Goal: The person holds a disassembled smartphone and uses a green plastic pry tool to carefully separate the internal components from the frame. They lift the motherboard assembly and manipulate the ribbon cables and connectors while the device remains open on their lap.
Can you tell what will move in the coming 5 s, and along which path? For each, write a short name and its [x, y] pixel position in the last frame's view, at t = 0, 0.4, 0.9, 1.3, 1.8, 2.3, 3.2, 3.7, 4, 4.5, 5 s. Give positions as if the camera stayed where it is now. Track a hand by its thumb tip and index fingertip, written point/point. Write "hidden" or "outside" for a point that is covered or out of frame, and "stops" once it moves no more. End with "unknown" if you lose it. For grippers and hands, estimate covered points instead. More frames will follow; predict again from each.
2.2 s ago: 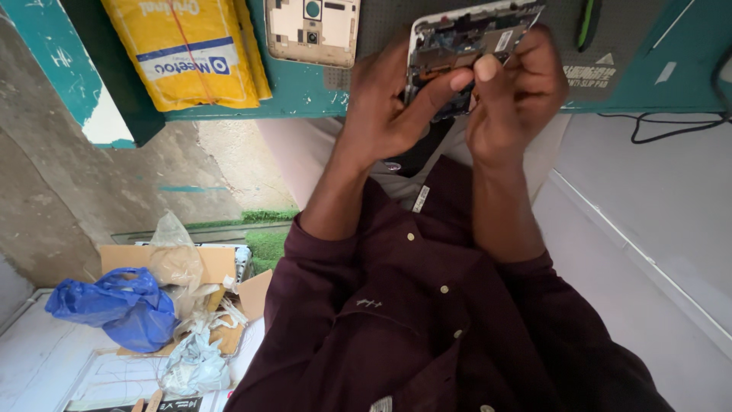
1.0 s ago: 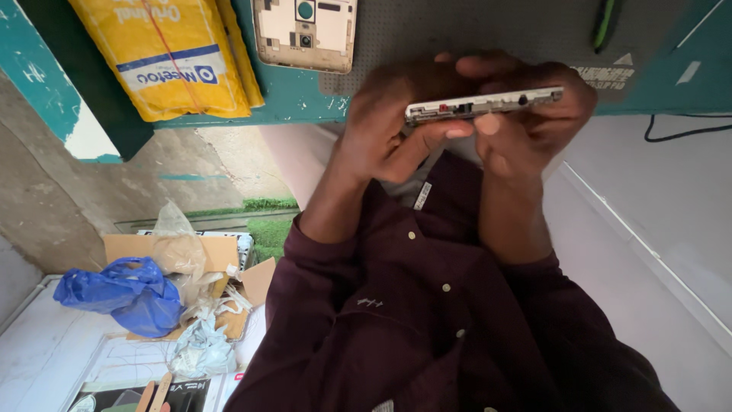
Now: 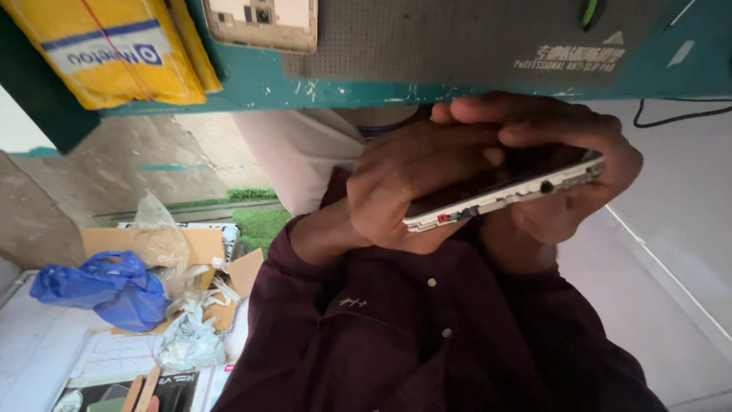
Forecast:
disassembled smartphone: [503, 187] [476, 64] outside outside [466, 7] [466, 7] outside outside outside outside outside
left hand: [493, 195]/[478, 157] [480, 96]/[464, 50] [472, 6]/outside [457, 1]/outside outside outside outside outside outside outside outside
right hand: [534, 156]/[519, 121] [530, 62]/[526, 37] outside outside outside outside outside/[534, 1] outside/[526, 3] outside outside outside

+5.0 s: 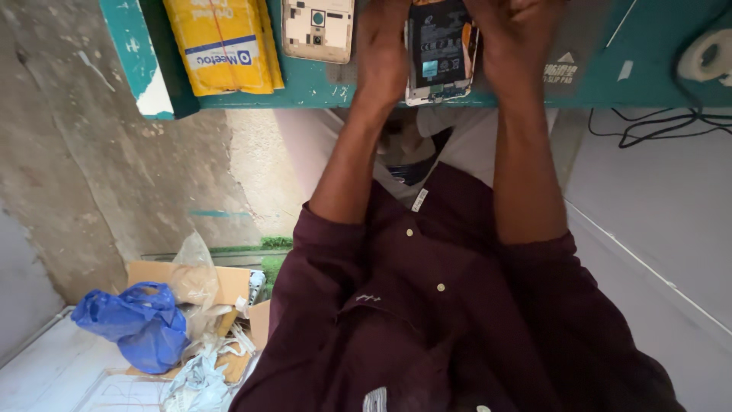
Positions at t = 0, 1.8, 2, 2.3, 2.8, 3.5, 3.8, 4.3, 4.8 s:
disassembled smartphone: [438, 25] hidden [443, 24] [448, 23] [448, 11] stops

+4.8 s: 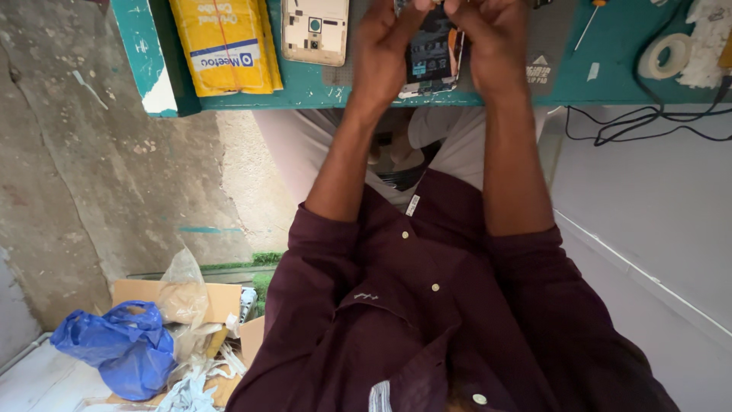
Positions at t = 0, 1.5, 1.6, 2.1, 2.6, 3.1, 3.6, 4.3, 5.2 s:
disassembled smartphone: [432, 32] [443, 44] [441, 43] [436, 40] [435, 38] [436, 37] [435, 41] [435, 40] [446, 39]
left hand: [420, 3]/[426, 5] [433, 35]/[440, 15] [431, 32]/[439, 17] [425, 29]/[434, 12] [422, 23]/[432, 19] [428, 20]/[434, 12] [427, 20]/[424, 40] [425, 16]/[429, 25] [389, 37]/[405, 62]
right hand: [448, 2]/[455, 9] [455, 36]/[460, 24] [455, 37]/[461, 20] [453, 29]/[461, 32] [453, 25]/[461, 23] [452, 16]/[464, 20] [456, 18]/[468, 27] [463, 15]/[474, 23] [487, 37]/[493, 11]

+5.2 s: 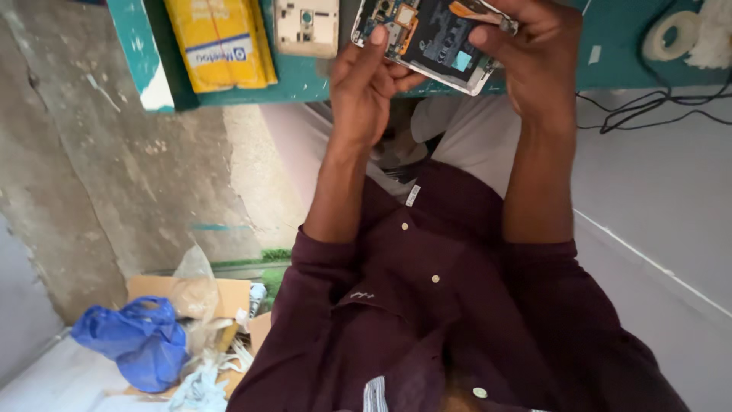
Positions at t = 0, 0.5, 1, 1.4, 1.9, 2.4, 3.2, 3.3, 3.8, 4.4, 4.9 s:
disassembled smartphone: [432, 34] [421, 29] [412, 27] [414, 21] [437, 21] [437, 17] [421, 18] [417, 20] [422, 26] [427, 25] [431, 24]
left hand: [374, 35]/[392, 60] [386, 14]/[388, 7] [392, 22]/outside [405, 36]/outside [431, 45]/[400, 8] [422, 35]/outside [387, 10]/outside [383, 8]/outside [380, 15]/[374, 2] [375, 34]/[384, 20] [384, 28]/[391, 22]
right hand: [474, 31]/[481, 3] [462, 23]/outside outside outside outside outside [451, 5]/outside [457, 9]/[460, 1] [470, 14]/[471, 7] [489, 24]/[484, 28] [491, 15]/[488, 14]

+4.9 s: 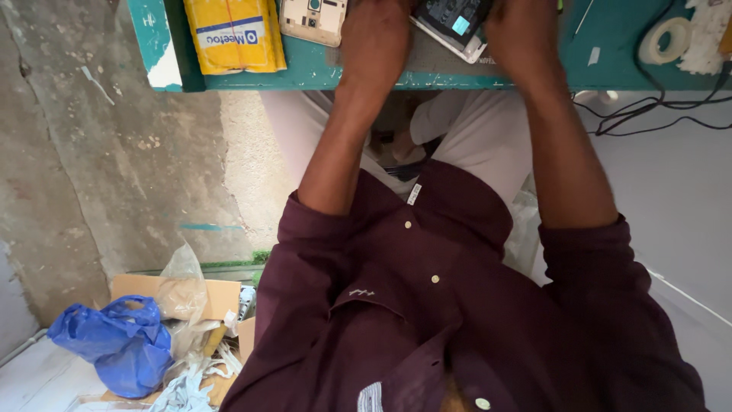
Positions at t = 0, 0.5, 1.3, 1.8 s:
right hand: [502, 2]/[500, 1] outside [509, 8]/[499, 14] [508, 15]/[500, 28]

